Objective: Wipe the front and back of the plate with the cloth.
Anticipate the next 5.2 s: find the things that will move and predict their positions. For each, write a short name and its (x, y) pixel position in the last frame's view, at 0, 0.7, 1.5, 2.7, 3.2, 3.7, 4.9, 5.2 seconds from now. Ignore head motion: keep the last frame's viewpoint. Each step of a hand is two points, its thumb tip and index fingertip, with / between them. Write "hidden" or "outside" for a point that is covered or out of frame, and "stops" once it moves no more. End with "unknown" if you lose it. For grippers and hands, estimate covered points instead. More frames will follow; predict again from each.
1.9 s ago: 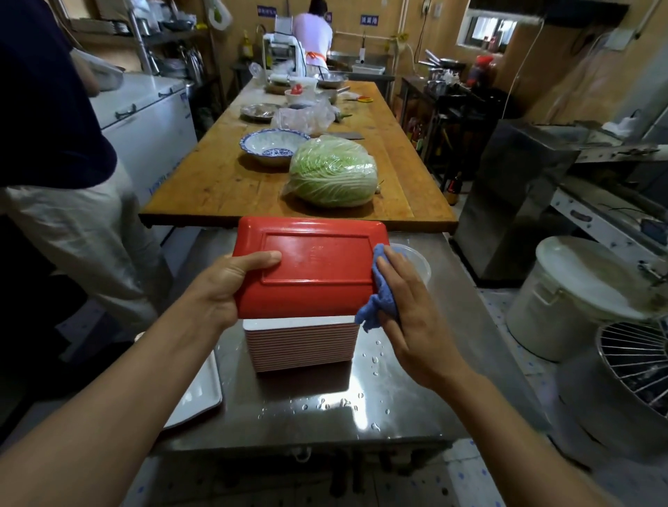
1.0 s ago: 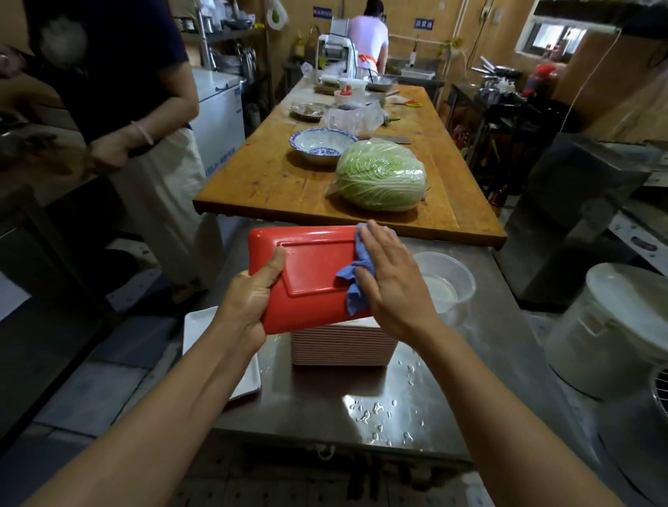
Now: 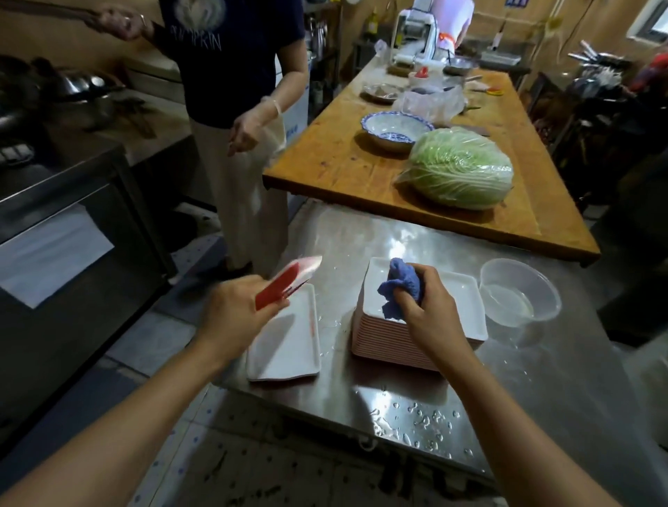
blue cloth: (399, 286) (418, 298) (415, 288) (456, 300) (383, 310) (428, 291) (471, 328) (504, 340)
red and white rectangular plate: (286, 283) (282, 339) (283, 329) stops
red and white rectangular plate: (423, 298) (423, 298) (423, 298) (423, 292) (424, 292) (423, 290) (428, 295) (437, 296)
left hand: (288, 301)/(273, 302) (275, 406)/(284, 374) (341, 309)/(330, 300) (363, 306)/(368, 277) (361, 305)/(371, 274) (364, 304)/(369, 276) (359, 298)/(365, 276) (426, 319)/(419, 297)
right hand: (395, 285)/(398, 271) (411, 294)/(416, 282) (415, 288)/(414, 270) (449, 301)/(457, 298) (381, 326)/(373, 313) (423, 302)/(426, 273) (485, 340)/(467, 327) (519, 355)/(503, 336)

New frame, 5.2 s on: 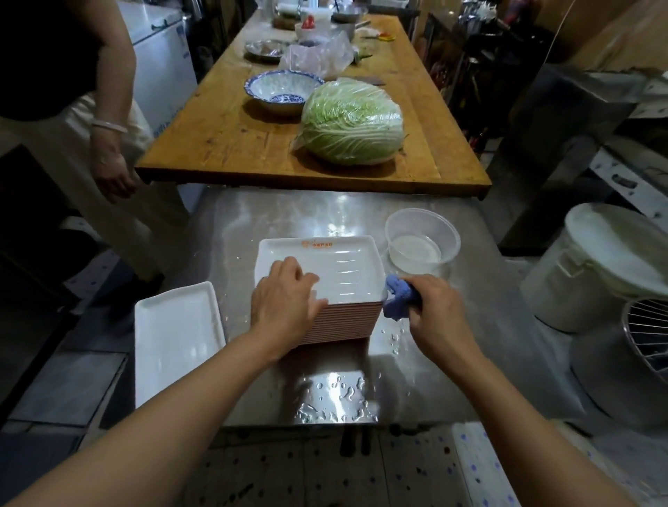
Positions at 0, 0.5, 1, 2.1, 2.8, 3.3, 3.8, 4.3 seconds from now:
blue cloth: (399, 297) (419, 303) (447, 238) (406, 214) (422, 270) (401, 237) (412, 250) (366, 272)
red and white rectangular plate: (319, 271) (325, 277) (355, 245) (342, 276) (362, 242) (377, 283) (335, 267) (315, 263)
left hand: (323, 295)/(314, 273) (304, 320)/(312, 315) (328, 238)/(318, 239) (303, 241)/(310, 241) (320, 206)/(291, 170) (351, 257)/(353, 204) (291, 244)/(292, 206) (279, 245)/(276, 228)
right hand: (414, 308)/(397, 293) (427, 311)/(415, 296) (445, 241)/(448, 214) (405, 216)/(441, 160) (406, 273)/(417, 227) (394, 245)/(401, 153) (411, 254)/(418, 180) (345, 302)/(363, 243)

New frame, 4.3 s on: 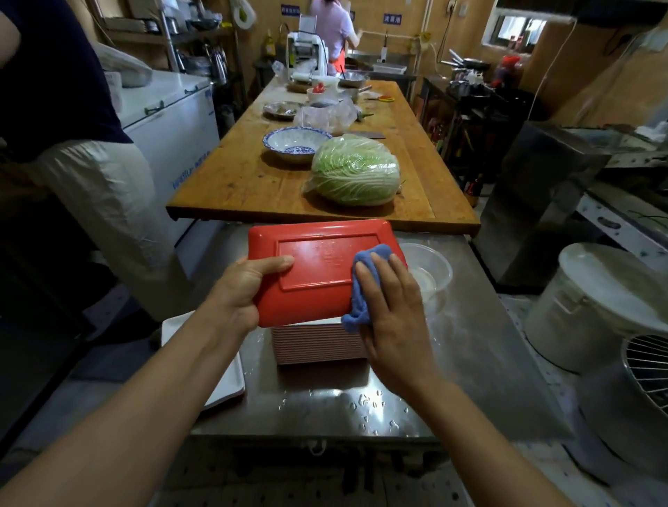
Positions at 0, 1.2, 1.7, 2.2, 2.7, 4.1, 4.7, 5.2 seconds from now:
blue cloth: (364, 284) (308, 287) (308, 303) (314, 302) (326, 299) (355, 298) (284, 314) (285, 300)
red and white rectangular plate: (326, 272) (221, 293) (181, 355) (196, 360) (198, 353) stops
red and white rectangular plate: (305, 299) (305, 299) (305, 299) (305, 299) (305, 299) (309, 282) (302, 280) (306, 274)
left hand: (297, 263)/(295, 250) (169, 281)/(166, 275) (179, 381)/(188, 351) (194, 418)/(206, 387) (235, 396)/(218, 376) (274, 315)/(276, 289) (274, 307)/(281, 284) (281, 304)/(276, 282)
right hand: (348, 307)/(362, 262) (310, 286)/(298, 279) (307, 303)/(304, 289) (311, 299)/(310, 286) (322, 299)/(320, 286) (356, 303)/(352, 290) (281, 317)/(277, 323) (289, 301)/(281, 284)

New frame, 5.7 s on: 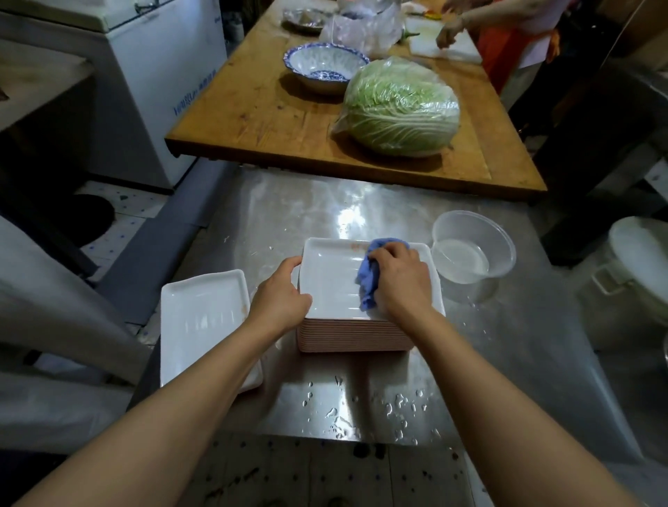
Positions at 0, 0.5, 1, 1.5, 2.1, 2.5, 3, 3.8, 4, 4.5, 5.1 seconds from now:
blue cloth: (373, 270) (337, 303) (421, 314) (477, 317) (515, 297) (526, 208) (444, 216) (484, 312) (516, 310) (578, 315) (561, 283)
red and white rectangular plate: (368, 279) (370, 281) (372, 282) (377, 286) (409, 281) (463, 297) (452, 312) (454, 264) (489, 254) (495, 301) (476, 280)
left hand: (305, 296)/(304, 255) (303, 295)/(302, 258) (303, 294)/(298, 260) (370, 313)/(373, 306) (398, 272)/(392, 269) (408, 261)/(414, 274) (393, 251)/(406, 261) (385, 229)/(393, 228) (411, 232)/(401, 212) (468, 266)/(448, 190) (421, 241)/(406, 190)
right hand: (371, 275)/(373, 245) (339, 325)/(324, 305) (437, 324)/(417, 304) (498, 330)/(472, 304) (534, 312)/(525, 266) (531, 258)/(537, 176) (471, 187)/(466, 120) (478, 288)/(521, 251) (499, 288)/(555, 242) (547, 295)/(572, 222) (568, 275)/(587, 193)

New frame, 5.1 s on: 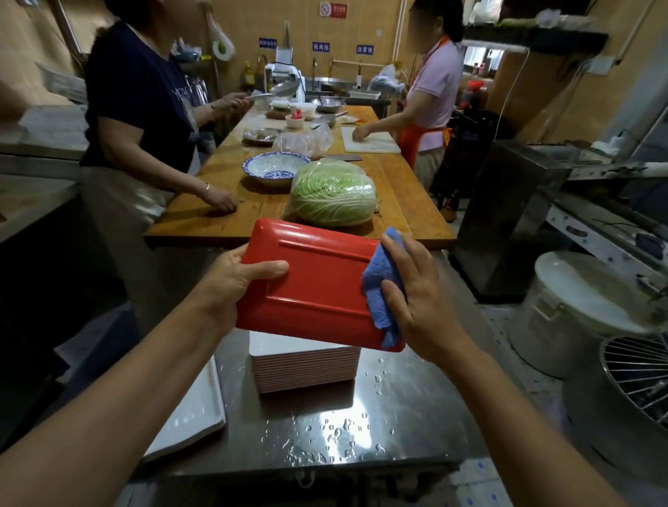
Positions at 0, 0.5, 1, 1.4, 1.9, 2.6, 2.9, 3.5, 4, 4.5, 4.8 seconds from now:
blue cloth: (382, 284) (311, 308) (276, 282) (297, 301) (278, 327) (290, 338) (296, 334) (282, 311) (262, 316) (330, 314) (336, 340)
red and white rectangular plate: (319, 284) (313, 282) (255, 287) (218, 314) (161, 374) (175, 400) (174, 390) (174, 382) stops
red and white rectangular plate: (292, 341) (292, 341) (292, 341) (292, 341) (292, 341) (292, 341) (292, 341) (292, 341) (290, 312) stops
left hand: (289, 268)/(290, 244) (284, 266)/(281, 264) (226, 268)/(226, 268) (172, 299)/(172, 296) (172, 385)/(170, 377) (175, 472)/(180, 444) (191, 472)/(181, 429) (256, 330)/(244, 318) (254, 344)/(256, 316) stops
right hand: (383, 279)/(382, 233) (310, 322)/(312, 280) (270, 275)/(275, 233) (301, 283)/(287, 283) (276, 306)/(276, 307) (289, 318)/(287, 319) (295, 315)/(294, 314) (280, 304)/(281, 293) (264, 316)/(261, 305) (335, 314)/(330, 302) (340, 344)/(337, 343)

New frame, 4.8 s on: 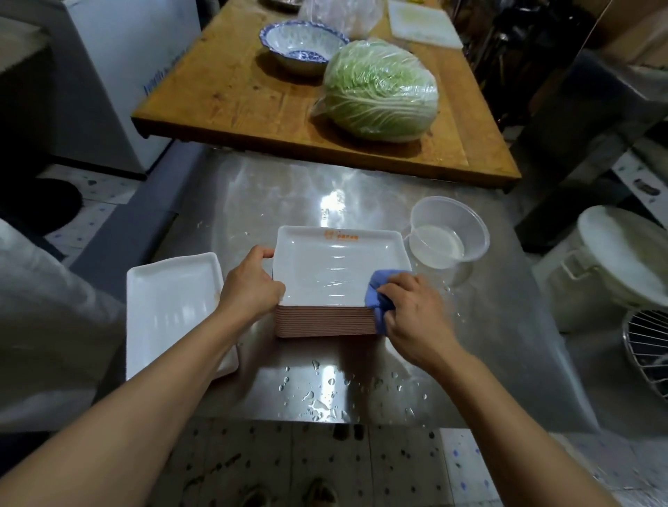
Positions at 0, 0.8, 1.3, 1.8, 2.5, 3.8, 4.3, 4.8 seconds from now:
blue cloth: (382, 297) (297, 259) (337, 277) (394, 291) (367, 293) (499, 266) (417, 186) (467, 199)
red and white rectangular plate: (342, 267) (335, 254) (341, 265) (351, 272) (351, 274) (474, 264) (462, 363) (497, 377)
left hand: (274, 288)/(277, 254) (283, 282)/(279, 253) (280, 286)/(278, 256) (277, 284)/(275, 259) (273, 282)/(276, 258) (366, 224)/(354, 235) (346, 235)/(355, 242) (340, 230)/(351, 241)
right hand: (388, 304)/(381, 299) (303, 265)/(297, 236) (342, 300)/(331, 278) (407, 314)/(388, 287) (384, 314)/(361, 287) (503, 266)/(507, 241) (418, 183)/(418, 126) (485, 182)/(489, 135)

